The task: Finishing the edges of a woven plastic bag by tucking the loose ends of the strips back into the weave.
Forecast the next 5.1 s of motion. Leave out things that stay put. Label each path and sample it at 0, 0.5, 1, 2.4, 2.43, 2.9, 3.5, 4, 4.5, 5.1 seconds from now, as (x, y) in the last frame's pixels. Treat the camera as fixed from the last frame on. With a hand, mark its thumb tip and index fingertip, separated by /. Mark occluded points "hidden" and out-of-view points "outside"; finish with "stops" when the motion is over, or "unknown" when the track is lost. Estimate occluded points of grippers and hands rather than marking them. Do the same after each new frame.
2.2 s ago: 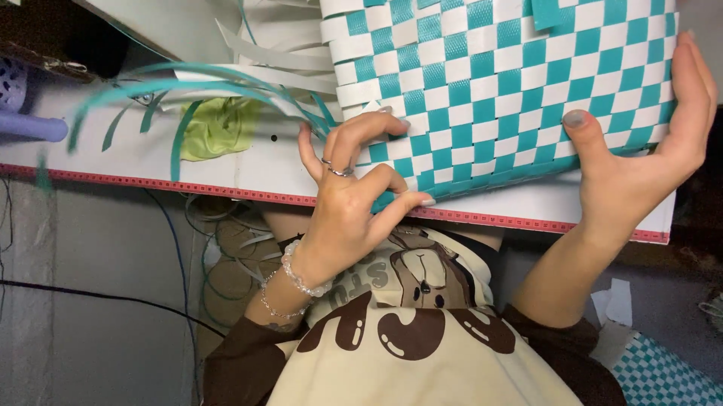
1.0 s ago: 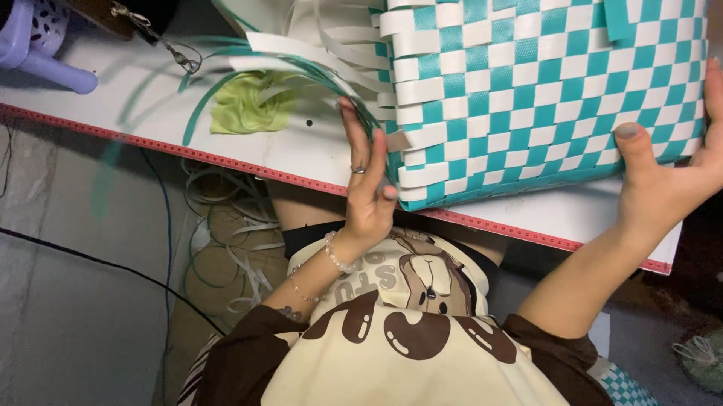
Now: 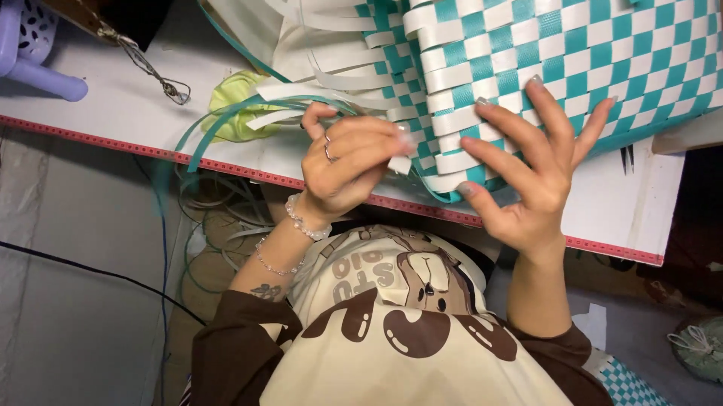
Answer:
teal and white woven plastic bag: (554, 73) (559, 78) (588, 101) (578, 79) (578, 79) (584, 83) (585, 83) (582, 88) (533, 119) (540, 115)
left hand: (385, 138)/(407, 143) (447, 174)/(452, 189) (457, 213)/(478, 216) (448, 193)/(462, 215) (448, 195)/(462, 215) (436, 205)/(455, 210) (439, 227)/(445, 240) (428, 241)/(433, 233) (419, 285)/(424, 267) (427, 233)/(452, 230)
right hand: (460, 180)/(457, 146) (477, 190)/(486, 186) (492, 225)/(505, 212) (478, 217)/(471, 207) (473, 216)/(467, 204) (486, 207)/(483, 213) (467, 221)/(477, 215) (480, 223)/(478, 212) (470, 262)/(487, 256) (466, 219)/(464, 226)

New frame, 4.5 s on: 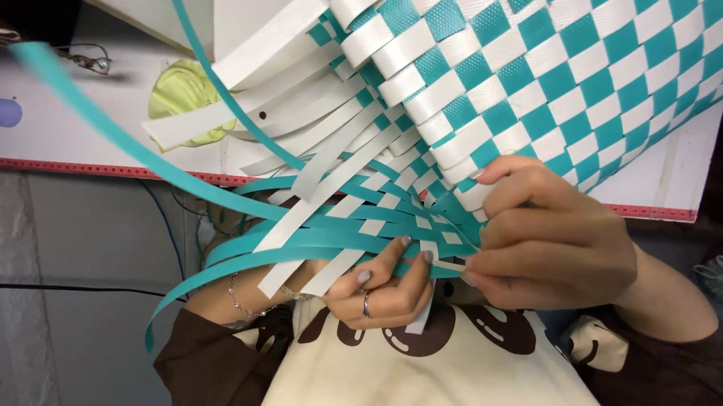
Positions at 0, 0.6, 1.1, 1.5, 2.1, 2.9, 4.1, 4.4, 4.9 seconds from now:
teal and white woven plastic bag: (531, 79) (541, 71) (592, 58) (590, 57) (630, 32) (639, 30) (623, 35) (619, 35) (607, 36)
left hand: (412, 288)/(417, 266) (416, 226)/(446, 218) (440, 185)/(436, 205) (439, 185)/(439, 205) (442, 208)/(443, 220) (490, 179)/(500, 195) (513, 209)/(500, 182) (500, 198)/(499, 198) (494, 197)/(478, 197)
right hand: (462, 271)/(482, 264) (454, 220)/(453, 227) (467, 160)/(467, 181) (462, 160)/(485, 189) (448, 175)/(471, 179) (544, 195)/(541, 125) (529, 191)/(540, 129) stops

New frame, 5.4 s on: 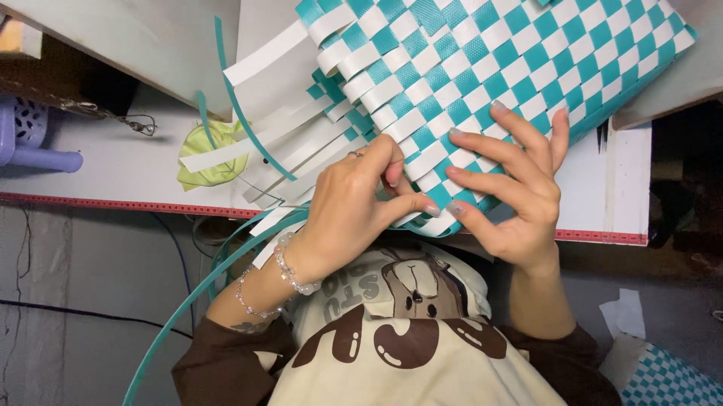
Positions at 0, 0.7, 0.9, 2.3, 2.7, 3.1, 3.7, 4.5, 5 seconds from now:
teal and white woven plastic bag: (486, 88) (491, 95) (483, 96) (475, 91) (470, 95) (471, 97) (491, 89) (502, 79) (502, 74)
left hand: (439, 204)/(386, 183) (454, 217)/(409, 198) (451, 206)/(401, 176) (435, 203)/(406, 218) (433, 210)/(412, 206) (412, 232)/(422, 203) (425, 211)/(443, 185) (477, 217)/(442, 184) (468, 196)/(425, 186)
right hand: (448, 196)/(445, 181) (462, 199)/(459, 203) (460, 198)/(462, 201) (479, 180)/(481, 191) (507, 173)/(509, 183) (500, 168)/(503, 177) (514, 158)/(514, 165) (522, 151)/(521, 160) (534, 156)/(535, 162)

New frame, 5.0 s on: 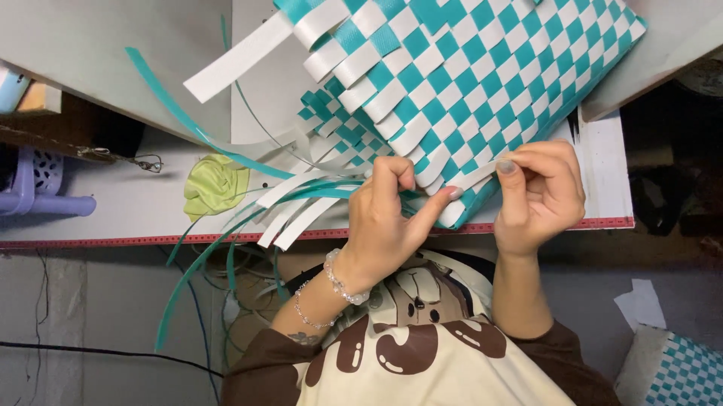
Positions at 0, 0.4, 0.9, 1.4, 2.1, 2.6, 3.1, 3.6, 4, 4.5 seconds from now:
teal and white woven plastic bag: (463, 81) (453, 91) (451, 94) (450, 102) (463, 101) (439, 112) (430, 100) (418, 96) (418, 94) (428, 94)
left hand: (449, 192)/(407, 187) (435, 199)/(396, 189) (440, 198)/(397, 204) (436, 220)/(418, 228) (458, 223)/(440, 243) (439, 221)/(457, 218) (431, 210)/(437, 211) (373, 192)/(360, 215) (366, 186)/(354, 208) (370, 187)/(337, 194)
right hand: (503, 150)/(507, 156) (479, 160)/(478, 166) (473, 196)/(479, 193) (490, 197)/(517, 184) (474, 217)/(520, 216) (489, 220)/(470, 230) (461, 213)/(499, 191) (395, 191)/(390, 175) (385, 177)/(387, 173) (384, 176)/(391, 169)

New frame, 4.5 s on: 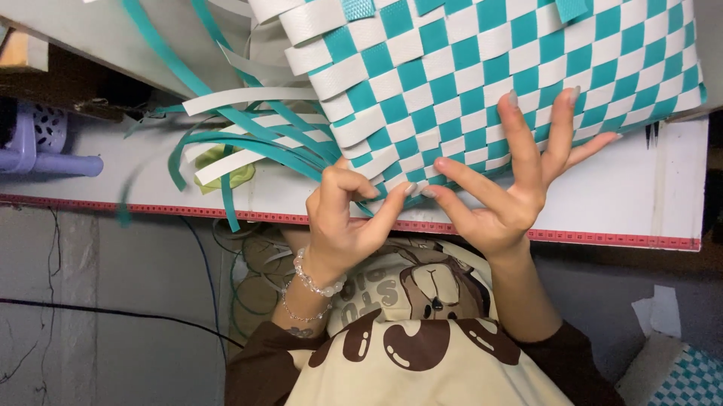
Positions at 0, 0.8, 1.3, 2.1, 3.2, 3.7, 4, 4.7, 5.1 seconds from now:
teal and white woven plastic bag: (491, 81) (494, 76) (496, 76) (488, 75) (541, 103) (531, 93) (530, 90) (510, 97) (501, 109)
left hand: (406, 188)/(367, 193) (414, 176)/(359, 175) (383, 194)/(368, 172) (339, 163)/(335, 168) (512, 246)/(505, 244) (540, 259)/(554, 233) (529, 233)/(555, 183) (450, 388)/(442, 361) (415, 276)/(418, 271)
right hand: (422, 175)/(431, 167) (422, 178)/(425, 170) (431, 180)/(436, 172) (437, 178)/(447, 167) (499, 260)/(527, 209) (518, 251)/(531, 226) (502, 239)/(525, 214) (518, 229)/(521, 220) (527, 227)/(514, 213)

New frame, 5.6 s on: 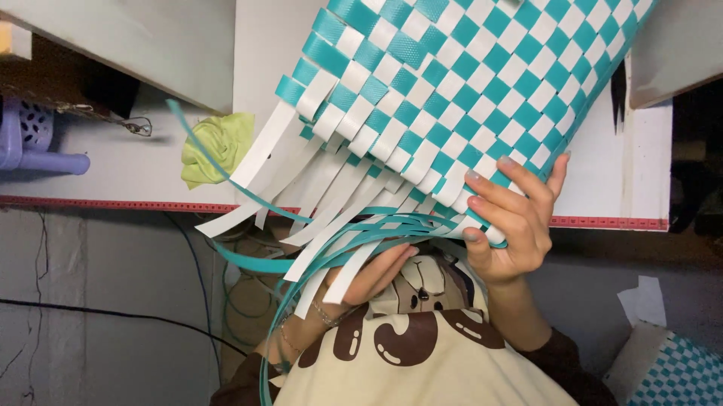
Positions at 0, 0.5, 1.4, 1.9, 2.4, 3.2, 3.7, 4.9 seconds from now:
teal and white woven plastic bag: (463, 101) (462, 104) (469, 94) (468, 90) (448, 91) (423, 87) (411, 68) (357, 33)
left hand: (386, 248)/(396, 239) (403, 226)/(412, 214) (396, 213)/(392, 200) (387, 213)/(384, 208) (360, 304)/(371, 281) (378, 333)/(399, 298) (378, 211)/(378, 202) (390, 188)/(369, 167)
right hand: (461, 237)/(465, 203) (468, 238)/(465, 207) (466, 231)/(462, 205) (459, 226)/(456, 203) (432, 232)/(444, 186) (418, 200)/(446, 175) (387, 187)/(425, 180) (364, 191)/(370, 145)

